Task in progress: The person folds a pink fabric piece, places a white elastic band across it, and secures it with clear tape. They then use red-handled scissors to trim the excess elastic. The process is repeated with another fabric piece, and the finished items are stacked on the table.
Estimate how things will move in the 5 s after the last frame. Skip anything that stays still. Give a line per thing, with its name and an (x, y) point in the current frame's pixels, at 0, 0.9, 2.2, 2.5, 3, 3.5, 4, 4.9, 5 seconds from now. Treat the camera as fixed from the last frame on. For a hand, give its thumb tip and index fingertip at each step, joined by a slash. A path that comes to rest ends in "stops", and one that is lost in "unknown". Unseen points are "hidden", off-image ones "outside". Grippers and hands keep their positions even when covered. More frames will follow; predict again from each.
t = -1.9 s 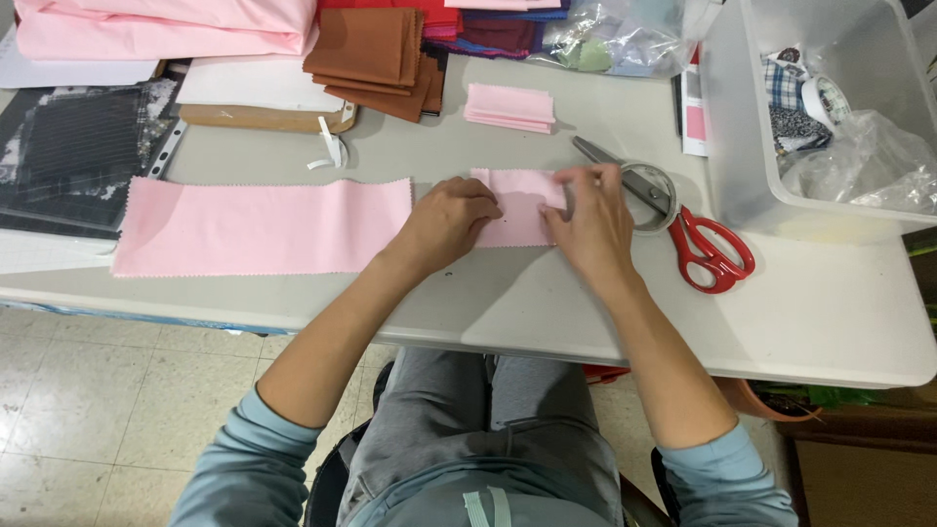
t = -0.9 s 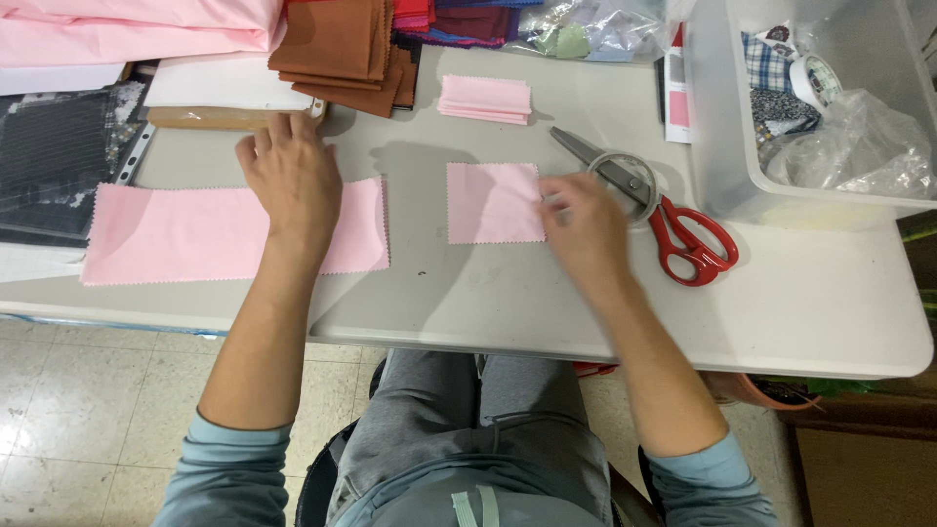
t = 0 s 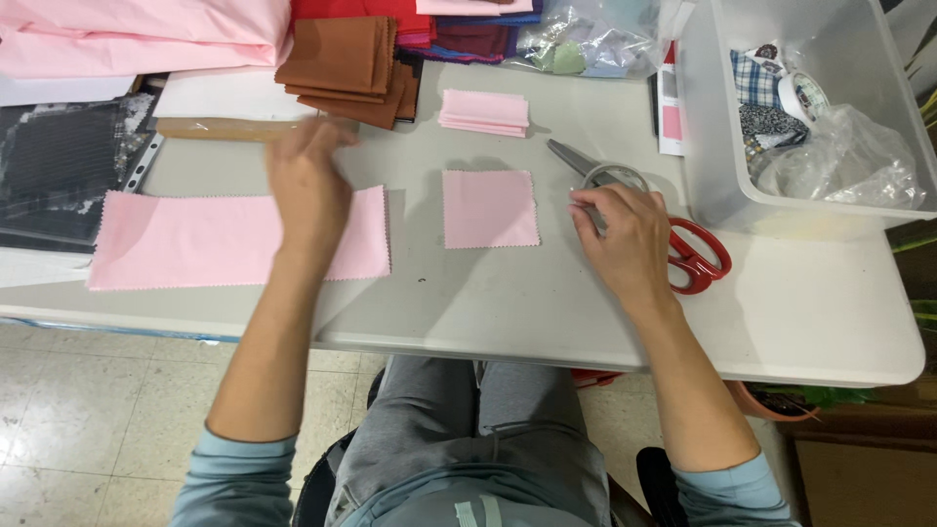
thin roll of white tape: (615, 192) (615, 192) (615, 192) (607, 199) (565, 197) hidden hidden hidden hidden
left hand: (335, 148)/(350, 144) (476, 217)/(460, 186) (365, 165)/(366, 155) (427, 201)/(436, 199) (480, 216)/(486, 197) (479, 218)/(477, 220) (461, 233)/(453, 237) (458, 240)/(454, 236) (456, 242)/(451, 238)
right hand: (572, 208)/(572, 199) (498, 215)/(503, 188) (598, 158)/(588, 133) (598, 211)/(604, 200) (559, 236)/(560, 227) (546, 233)/(538, 229) (517, 226)/(518, 237) stops

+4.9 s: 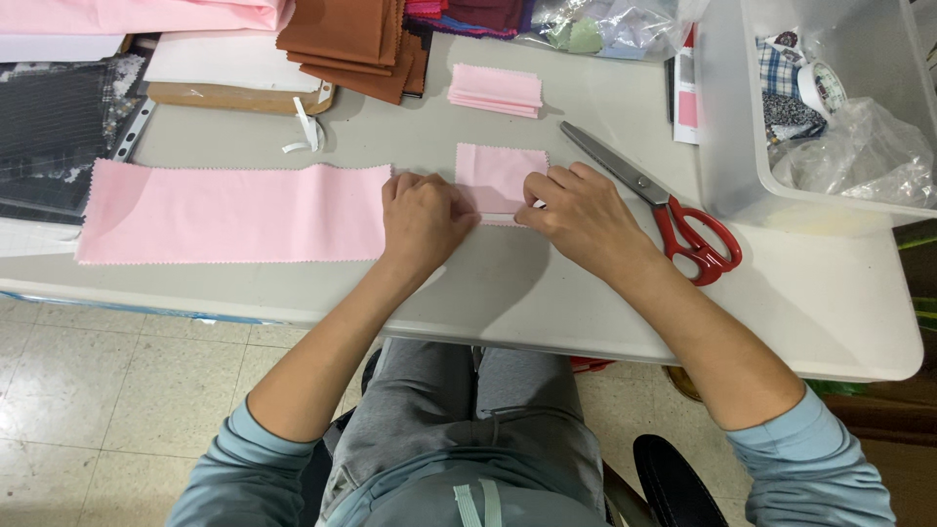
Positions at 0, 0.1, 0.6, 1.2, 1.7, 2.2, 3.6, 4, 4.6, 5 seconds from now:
small pink fabric square: (499, 181) (499, 181) (499, 181) (499, 181) (499, 181) (499, 181) (483, 227) (486, 221) (499, 220) (499, 222)
left hand: (465, 220)/(460, 217) (462, 223)/(458, 218) (464, 220)/(460, 213) (478, 215)/(470, 216) (476, 217)/(469, 216) (464, 202)/(451, 193) (554, 242)/(526, 226) (554, 243)/(533, 215) (547, 250)/(537, 221) (552, 250)/(544, 222)
right hand: (533, 207)/(528, 216) (534, 205)/(527, 215) (534, 200)/(533, 208) (532, 211)/(537, 219) (531, 206)/(536, 218) (532, 201)/(530, 217) (506, 167)/(483, 185) (506, 170)/(504, 166) (499, 176)/(498, 159) (498, 179)/(503, 162)

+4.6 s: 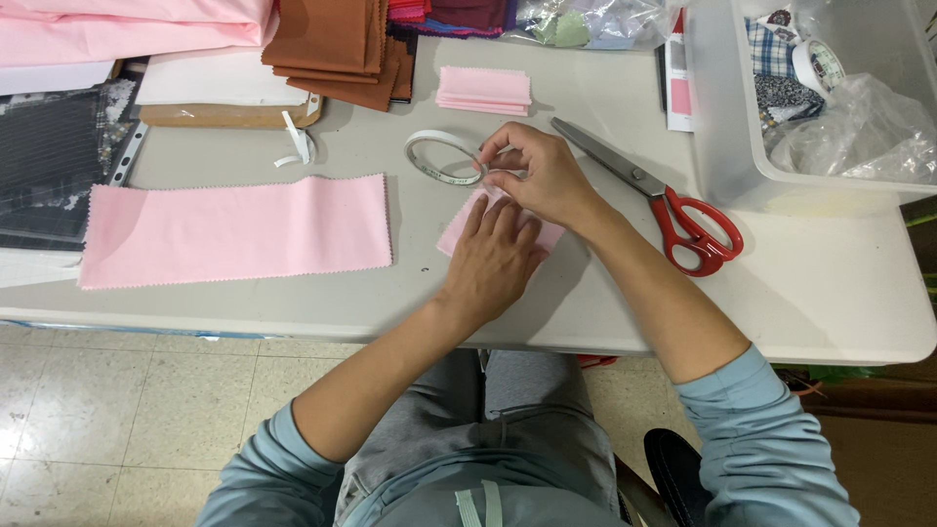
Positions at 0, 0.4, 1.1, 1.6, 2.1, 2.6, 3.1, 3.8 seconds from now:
small pink fabric square: (490, 222) (491, 224) (529, 239) (537, 232) (527, 222) (520, 217) stops
thin roll of white tape: (445, 157) (448, 155) (451, 155) (446, 153) (440, 186) stops
left hand: (542, 249)/(532, 220) (548, 249)/(538, 221) (530, 232)/(525, 214) (524, 216)/(526, 201) (518, 195)/(517, 192) stops
right hand: (489, 178)/(487, 161) (488, 181)/(492, 163) (553, 211)/(564, 187) (545, 199)/(547, 188) (536, 194)/(543, 177) (524, 194)/(541, 174) (528, 190)/(544, 169) (525, 199)/(526, 180)

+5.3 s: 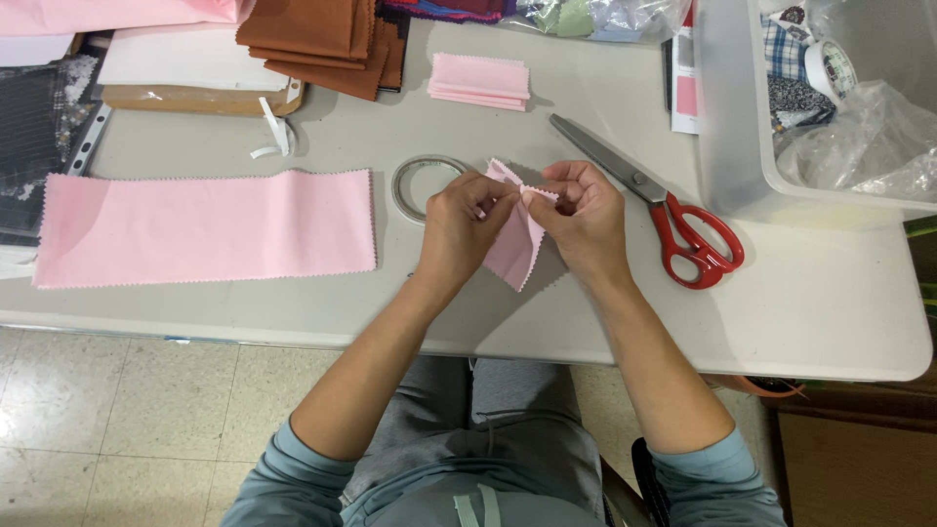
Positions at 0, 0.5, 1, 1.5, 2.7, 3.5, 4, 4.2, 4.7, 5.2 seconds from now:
left hand: (510, 199)/(514, 194) (507, 200)/(509, 201) (508, 197)/(508, 203) (505, 198)/(509, 201) (504, 198)/(507, 197) (511, 193)/(510, 200) (507, 198)/(506, 201) (502, 193)/(500, 195) (517, 192)/(514, 194) (496, 182)/(495, 182)
right hand: (521, 198)/(544, 178) (522, 200)/(537, 181) (524, 199)/(537, 180) (520, 196)/(536, 178) (520, 193)/(538, 176) (524, 197)/(543, 177) (528, 198)/(542, 180) (534, 197)/(541, 182) (538, 186)/(547, 171) (541, 191)/(544, 179)

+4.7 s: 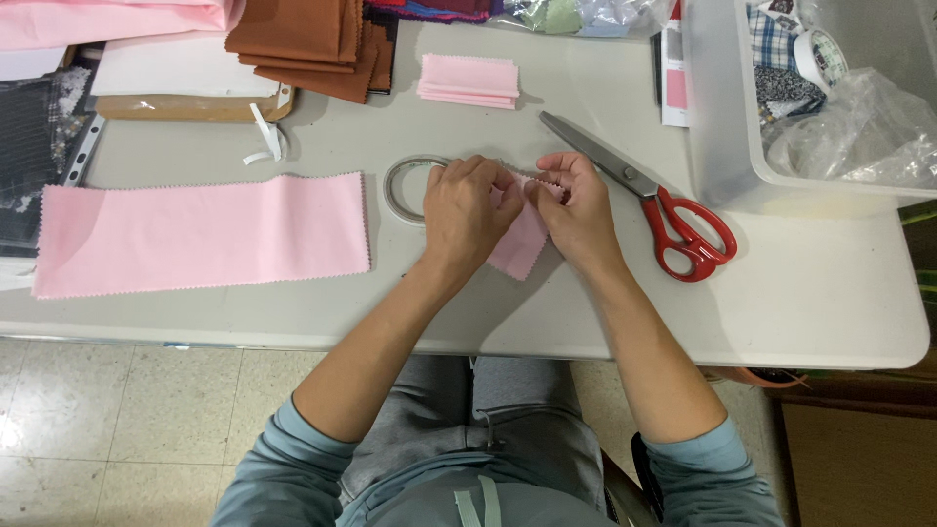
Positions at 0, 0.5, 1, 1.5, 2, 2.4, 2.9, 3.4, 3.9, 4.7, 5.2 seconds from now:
small pink fabric square: (521, 225) (514, 222) (502, 216) (512, 213) (502, 216) (494, 220) (497, 217) (502, 214) stops
thin roll of white tape: (420, 189) (420, 189) (437, 190) (440, 189) (428, 215) (419, 230) hidden hidden hidden (425, 210) (427, 213)
left hand: (508, 190)/(506, 192) (487, 181)/(487, 180) (444, 166)/(444, 164) (478, 203)/(456, 154) (466, 224)/(435, 188) (444, 250)/(419, 227) (445, 194)/(455, 192) (465, 180)/(459, 172) (449, 188)/(440, 195) (473, 242)/(433, 162) (452, 231)/(444, 181)
right hand: (529, 183)/(538, 168) (533, 188)/(535, 176) (537, 188)/(529, 177) (538, 190)/(536, 161) (524, 175)/(513, 174) (515, 184)/(504, 180) (517, 186)/(506, 183) (511, 185)/(503, 178) (520, 182)/(509, 174) (524, 175)/(511, 167) (527, 178)/(520, 156)

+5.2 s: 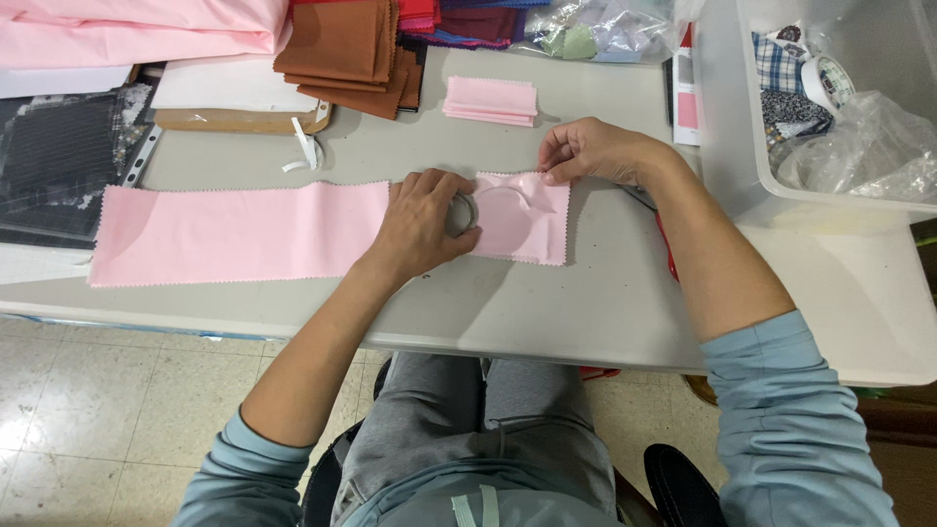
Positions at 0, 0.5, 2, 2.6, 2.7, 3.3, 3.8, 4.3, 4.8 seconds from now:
left hand: (472, 235)/(466, 189) (474, 239)/(459, 184) (461, 249)/(451, 219) (473, 195)/(480, 184) (473, 198)/(478, 188) (481, 197)/(492, 171) (494, 191)/(499, 183) (474, 190)/(484, 179) (469, 186)/(485, 184)
right hand: (544, 188)/(538, 168) (483, 185)/(473, 162) (518, 214)/(516, 196) (508, 212)/(508, 205) (510, 213)/(510, 207) (500, 199)/(509, 193) (538, 174)/(546, 162) (687, 256)/(699, 235) (687, 269)/(700, 232)

